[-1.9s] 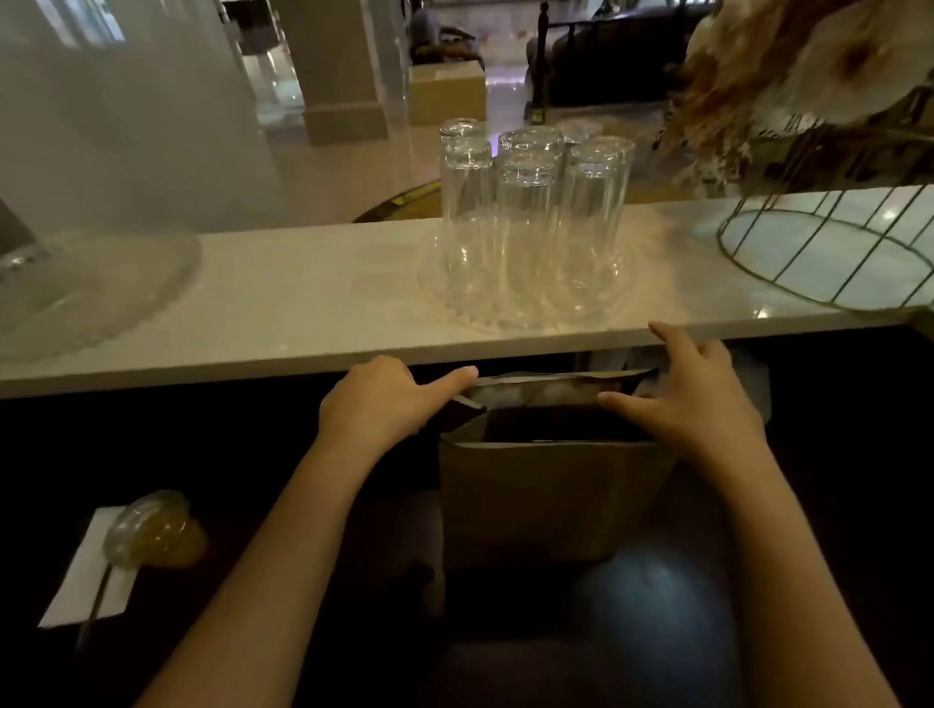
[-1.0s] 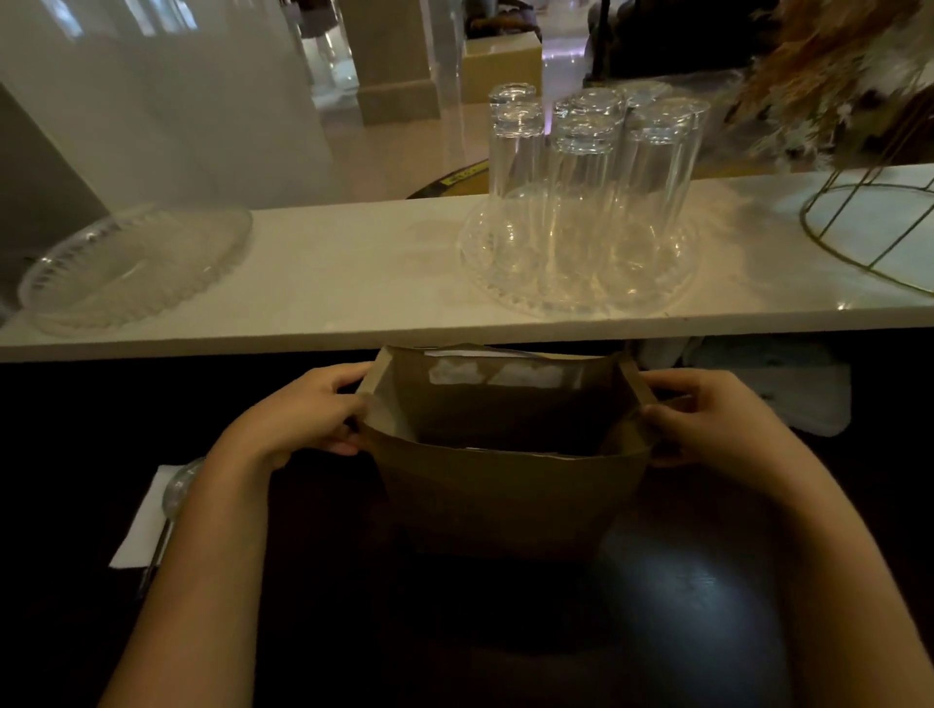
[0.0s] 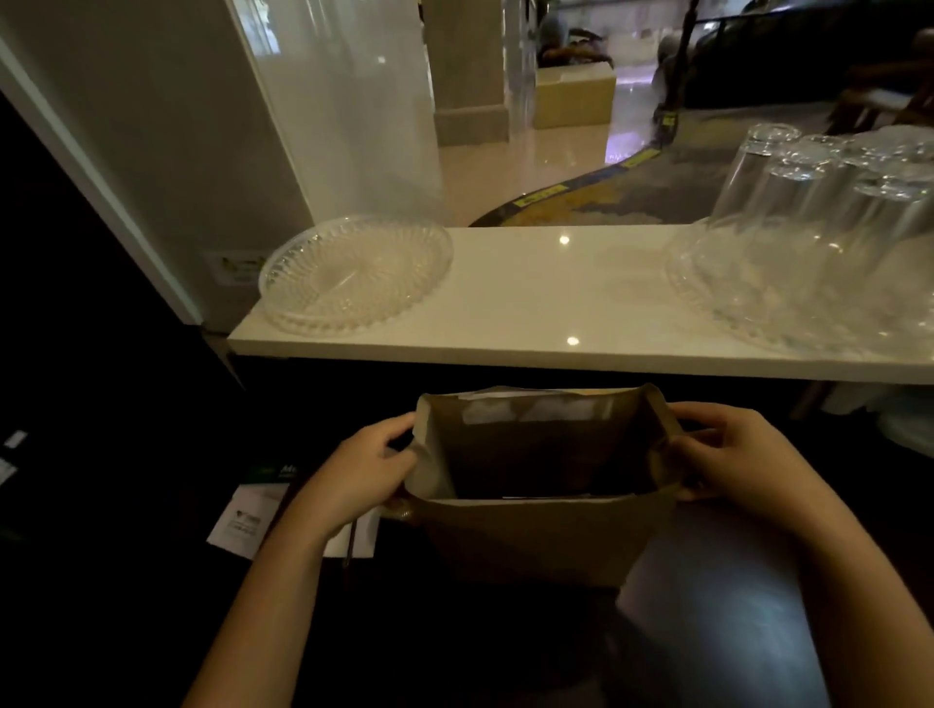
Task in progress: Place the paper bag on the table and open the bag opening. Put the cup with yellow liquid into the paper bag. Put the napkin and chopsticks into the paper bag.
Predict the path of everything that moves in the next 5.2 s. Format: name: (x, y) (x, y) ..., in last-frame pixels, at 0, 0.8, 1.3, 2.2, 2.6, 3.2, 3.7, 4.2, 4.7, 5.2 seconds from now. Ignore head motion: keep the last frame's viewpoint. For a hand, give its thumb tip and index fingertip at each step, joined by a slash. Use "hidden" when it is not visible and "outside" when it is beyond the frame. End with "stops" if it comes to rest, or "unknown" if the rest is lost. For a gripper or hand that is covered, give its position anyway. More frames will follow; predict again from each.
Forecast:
brown paper bag: (536, 492) (539, 494) (539, 486) (550, 487) (536, 497) (549, 477) (537, 480) (537, 472) (526, 480) (529, 480)
clear cup with yellow liquid: (398, 509) (410, 490) (416, 491) (580, 424) (582, 467) hidden hidden hidden hidden hidden
white napkin and dark chopsticks: (353, 537) (353, 537) (353, 537) (353, 537) (353, 537) (353, 537) (353, 537) (353, 537) (357, 507) (364, 512)
left hand: (416, 449)/(436, 406) (416, 496)/(411, 426) (415, 518)/(433, 467) (586, 445)/(622, 373) (589, 487)/(614, 427) (525, 480)/(527, 480) (543, 483)/(544, 480) (516, 440)/(556, 402) (364, 508)/(333, 515) (360, 521)/(344, 518)
right hand: (658, 434)/(640, 413) (663, 447)/(641, 423) (661, 435)/(638, 414) (657, 426)/(642, 399) (656, 433)/(634, 401) (661, 437)/(640, 400) (656, 437)/(631, 397) (654, 435)/(637, 398) (646, 436)/(616, 400) (651, 440)/(621, 407)

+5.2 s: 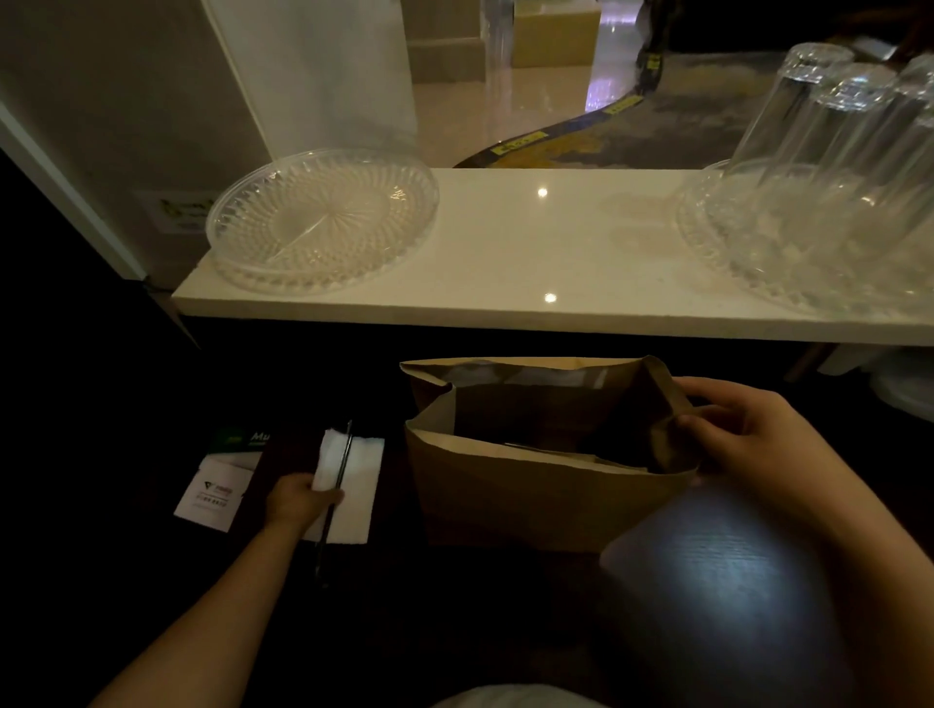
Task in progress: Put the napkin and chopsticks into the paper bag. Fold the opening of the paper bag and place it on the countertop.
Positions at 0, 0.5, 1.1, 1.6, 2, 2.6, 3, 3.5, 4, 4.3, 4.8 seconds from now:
brown paper bag: (537, 460) (538, 461) (550, 466) (546, 457) (538, 457) (532, 468) (526, 469) (535, 471) (534, 480) stops
white napkin and dark chopsticks: (346, 488) (278, 374) (588, 410) (554, 442) (551, 434) hidden hidden hidden hidden hidden hidden
left hand: (341, 496)/(324, 493) (254, 365)/(263, 339) (570, 410)/(573, 410) (522, 434)/(526, 423) (541, 321)/(558, 318) (444, 491)/(437, 442) (449, 436)/(432, 399) (451, 382)/(465, 375) (463, 401)/(455, 402) (622, 405)/(617, 402) (538, 404)/(539, 405)
right hand: (676, 414)/(647, 378) (674, 414)/(642, 378) (684, 411)/(661, 378) (673, 406)/(653, 366) (669, 400)/(648, 369) (624, 532)/(612, 474) (606, 447)/(628, 411) (654, 398)/(638, 362) (627, 416)/(645, 398) (623, 417)/(627, 424) (629, 415)/(639, 426)

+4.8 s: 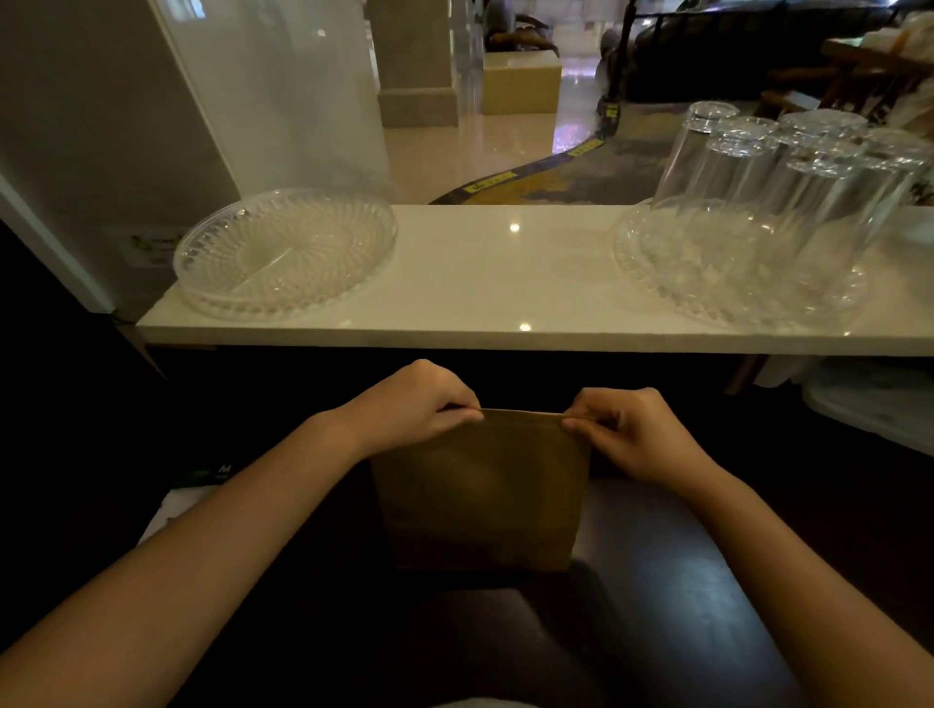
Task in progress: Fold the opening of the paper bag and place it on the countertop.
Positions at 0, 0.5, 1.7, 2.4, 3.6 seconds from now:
brown paper bag: (485, 489) (485, 485) (487, 465) (521, 193) (525, 180)
left hand: (481, 414)/(484, 416) (438, 414)/(394, 424) (401, 452)/(393, 408) (384, 151)/(377, 98) (439, 140)/(425, 105)
right hand: (564, 422)/(572, 431) (569, 417)/(578, 426) (580, 442)/(570, 427) (664, 121)/(666, 88) (625, 144)/(626, 125)

